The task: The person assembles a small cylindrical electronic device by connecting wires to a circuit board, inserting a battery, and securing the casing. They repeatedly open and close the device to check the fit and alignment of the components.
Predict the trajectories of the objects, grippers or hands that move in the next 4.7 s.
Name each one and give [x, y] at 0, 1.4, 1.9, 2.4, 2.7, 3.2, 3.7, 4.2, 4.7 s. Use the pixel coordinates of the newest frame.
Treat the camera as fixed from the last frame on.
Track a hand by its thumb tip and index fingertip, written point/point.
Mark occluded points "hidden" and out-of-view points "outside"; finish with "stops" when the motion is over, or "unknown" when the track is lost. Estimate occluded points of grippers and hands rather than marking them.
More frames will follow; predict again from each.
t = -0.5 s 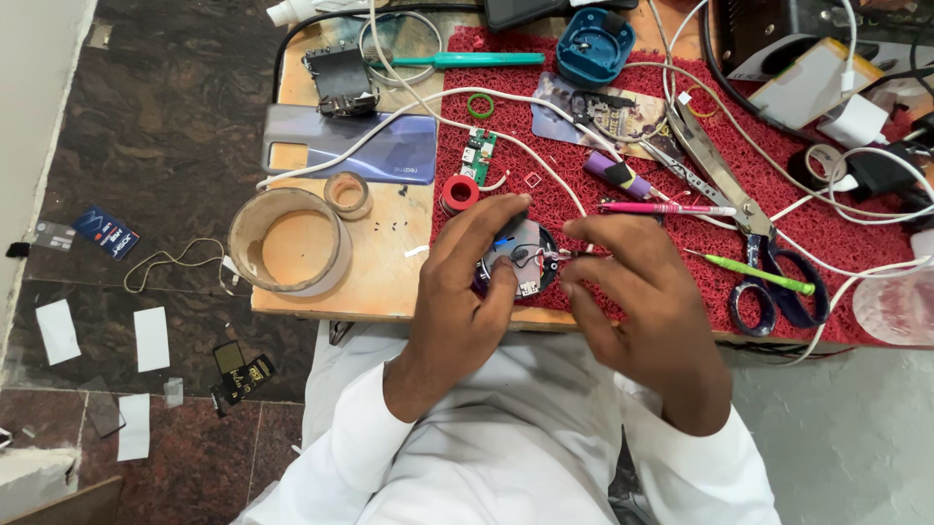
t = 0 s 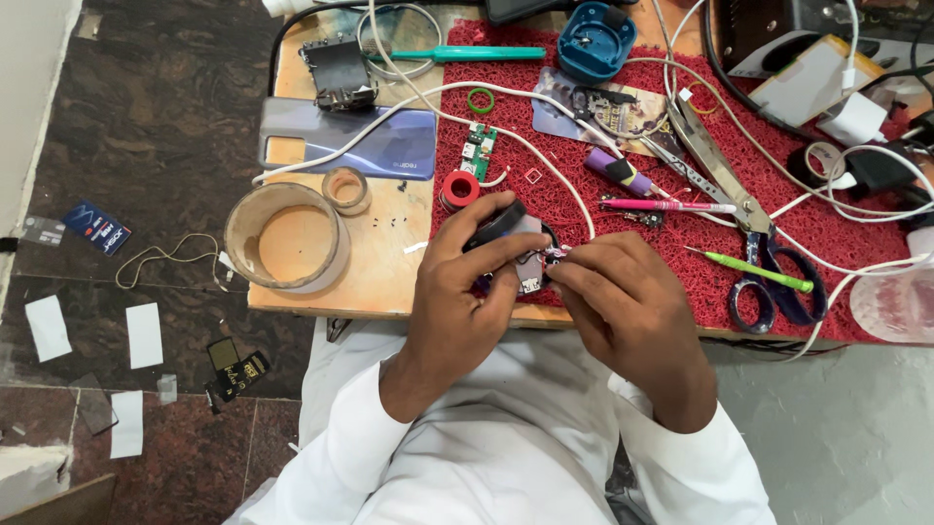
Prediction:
left hand: [505, 268]/[540, 232] [513, 266]/[522, 231] [512, 270]/[535, 240] [524, 278]/[544, 244] stops
right hand: [554, 286]/[559, 268] [564, 253]/[564, 231] [574, 269]/[555, 241] [582, 262]/[579, 242] [566, 261]/[579, 245] [564, 265]/[570, 248] [572, 260]/[568, 246] [587, 268]/[574, 244] [580, 259]/[582, 244]

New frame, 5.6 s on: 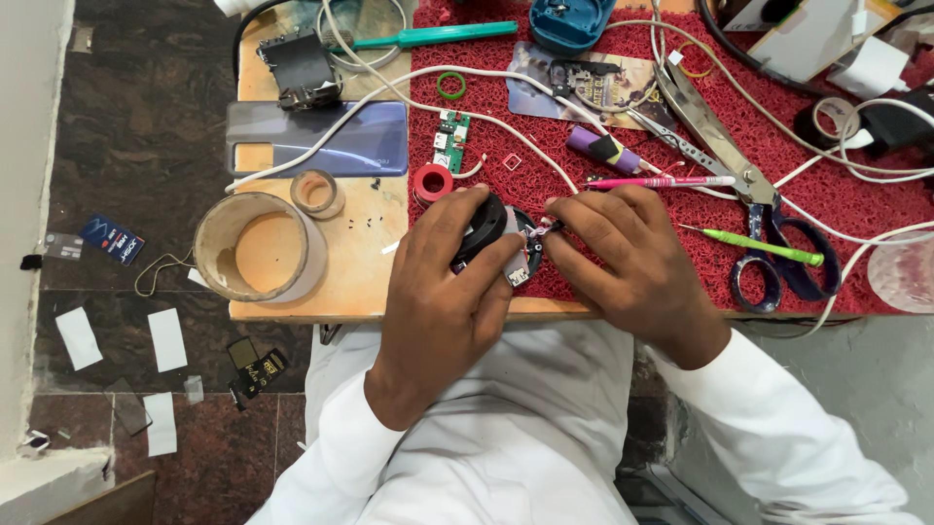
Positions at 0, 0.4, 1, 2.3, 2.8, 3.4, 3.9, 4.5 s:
left hand: [502, 277]/[513, 236] [499, 277]/[511, 234] [497, 280]/[512, 236] [541, 259]/[531, 228] [542, 261]/[528, 226] [547, 270]/[528, 225] [547, 279]/[528, 223] [544, 266]/[528, 245]
right hand: [558, 260]/[553, 235] [554, 255]/[558, 241] [550, 258]/[552, 230] [548, 252]/[543, 225] [597, 242]/[617, 192] [551, 259]/[551, 223] [553, 265]/[540, 236] [655, 244]/[664, 198]

